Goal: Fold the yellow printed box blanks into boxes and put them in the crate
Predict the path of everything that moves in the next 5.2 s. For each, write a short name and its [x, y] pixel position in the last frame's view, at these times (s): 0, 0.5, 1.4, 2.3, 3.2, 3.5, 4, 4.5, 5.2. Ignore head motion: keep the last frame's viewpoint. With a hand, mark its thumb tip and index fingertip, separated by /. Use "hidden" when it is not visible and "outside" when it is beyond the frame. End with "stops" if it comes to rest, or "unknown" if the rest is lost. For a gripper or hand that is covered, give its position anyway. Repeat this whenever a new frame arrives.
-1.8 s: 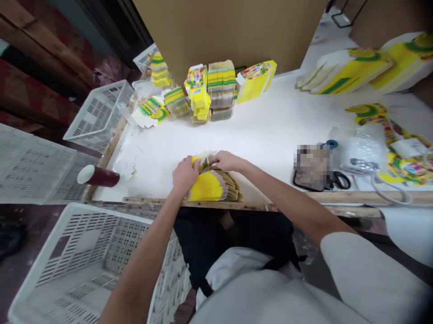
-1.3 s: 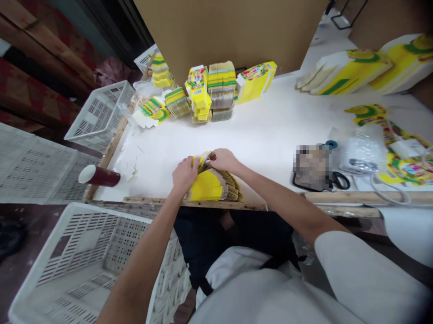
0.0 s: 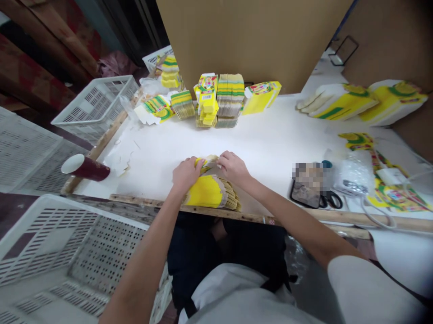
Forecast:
right hand: [221, 164]/[217, 164] [209, 168]/[210, 165] [236, 180]/[222, 188] [225, 165]/[218, 164] [206, 167]/[208, 163] [222, 163]/[214, 163] [225, 165]/[213, 160] [222, 164]/[216, 162] [202, 168]/[203, 164]

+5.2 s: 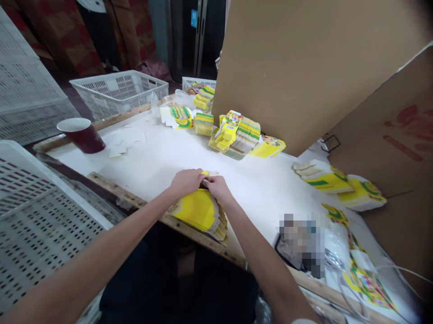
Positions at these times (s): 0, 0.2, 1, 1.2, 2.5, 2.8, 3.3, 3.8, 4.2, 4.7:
stack of yellow box blanks: [200, 208] [201, 209] [200, 209] [201, 208] [201, 208] [200, 209] [200, 210] [199, 202] [199, 202] [196, 198]
left hand: [204, 176]/[200, 178] [206, 174]/[201, 179] [206, 176]/[201, 180] [206, 176]/[200, 180] [205, 173]/[200, 180] [207, 175]/[203, 179] [206, 176]/[201, 183] [205, 174]/[203, 181] [203, 174]/[202, 181] [191, 175]/[188, 183]
right hand: [201, 184]/[203, 180] [214, 183]/[210, 183] [224, 186]/[216, 182] [222, 186]/[216, 183] [222, 187]/[211, 184] [227, 200]/[212, 199] [217, 184]/[214, 183] [210, 178]/[207, 182] [206, 180]/[204, 180] [221, 191]/[209, 190]

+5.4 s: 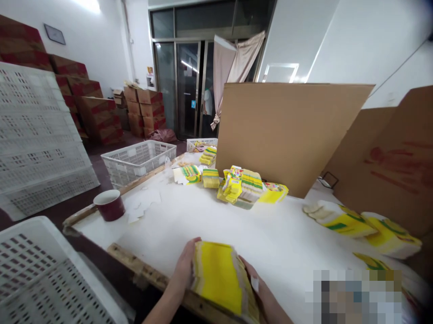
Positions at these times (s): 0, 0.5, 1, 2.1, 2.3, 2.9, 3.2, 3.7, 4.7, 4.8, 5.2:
stack of yellow box blanks: [220, 276] [228, 286] [228, 290] [225, 278] [227, 276] [229, 285] stops
yellow printed box: hidden hidden hidden [224, 266] [224, 266] [226, 260] outside outside outside outside outside
left hand: [195, 241]/[202, 240] [216, 317]/[210, 250] [202, 305]/[211, 273] [214, 255]/[211, 266] [208, 255]/[203, 262] outside/[163, 304] outside/[176, 319] outside outside outside outside
right hand: [252, 275]/[236, 256] outside/[251, 268] outside/[254, 274] [254, 269]/[245, 259] [257, 263]/[250, 243] [246, 293]/[240, 268] outside outside outside outside/[202, 321] outside

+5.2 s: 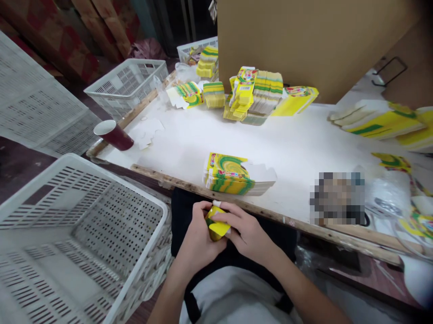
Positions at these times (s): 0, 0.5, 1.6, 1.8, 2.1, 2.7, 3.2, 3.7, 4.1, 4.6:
yellow printed box: [218, 223] [221, 222] [146, 212] [139, 222] [119, 232] stops
yellow printed box: hidden hidden [229, 164] [229, 164] [228, 164] [180, 217] [203, 217] [226, 224] [226, 229] [216, 216]
left hand: [223, 233]/[213, 207] [218, 235]/[215, 210] [166, 214]/[138, 199] [181, 215]/[169, 197] [207, 216]/[203, 201] [164, 217]/[190, 203] [166, 220]/[168, 192] [233, 238]/[222, 203] [232, 244]/[227, 218] [213, 228]/[213, 204]
right hand: [224, 228]/[210, 220] [225, 237]/[217, 227] [250, 181]/[243, 163] [255, 179]/[242, 166] [254, 180]/[241, 164] [210, 248]/[202, 226] [233, 212]/[222, 216] [230, 218]/[230, 188] [221, 234]/[218, 194] [232, 223]/[217, 199]

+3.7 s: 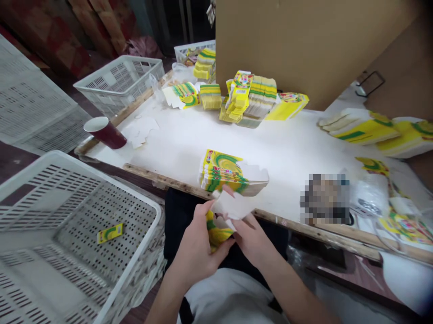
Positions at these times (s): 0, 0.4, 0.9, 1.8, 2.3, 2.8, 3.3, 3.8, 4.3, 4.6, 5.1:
yellow printed box: [222, 223] [222, 229] [211, 213] [154, 214] [112, 215] stops
yellow printed box: hidden hidden hidden [225, 162] [222, 163] [177, 220] [191, 212] [210, 218] [217, 224] [215, 219] [211, 223]
left hand: [228, 238]/[218, 203] [227, 244]/[223, 218] [208, 228]/[208, 204] unknown
right hand: [225, 217]/[225, 188] [216, 233]/[214, 194] [227, 223]/[213, 199] [239, 191]/[238, 166] [250, 180]/[236, 162] [214, 230]/[206, 205] [209, 220]/[204, 215] [228, 223]/[214, 225] [215, 223]/[210, 187] [221, 219]/[202, 203] [225, 234]/[211, 222]

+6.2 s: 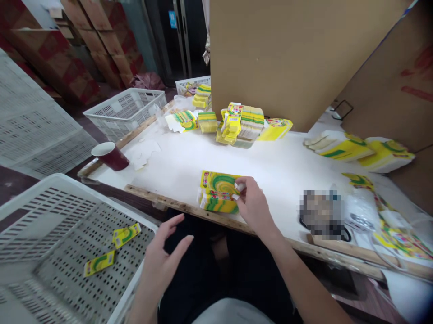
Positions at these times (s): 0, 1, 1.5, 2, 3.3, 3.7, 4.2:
yellow printed box: [221, 184] [203, 232] [223, 258] [216, 232] [126, 254] stops
yellow printed box: hidden hidden hidden [220, 181] [220, 182] [165, 243] [191, 236]
left hand: [189, 235]/[180, 215] [184, 269]/[164, 210] [222, 267]/[222, 237] [208, 250]/[205, 222] [202, 237]/[198, 219] [153, 245]/[176, 228] [169, 236]/[171, 217]
right hand: [240, 198]/[236, 185] [229, 229]/[215, 235] [217, 246]/[205, 218] [224, 236]/[217, 206] [238, 194]/[236, 182] [191, 284]/[191, 253] [227, 230]/[215, 232]

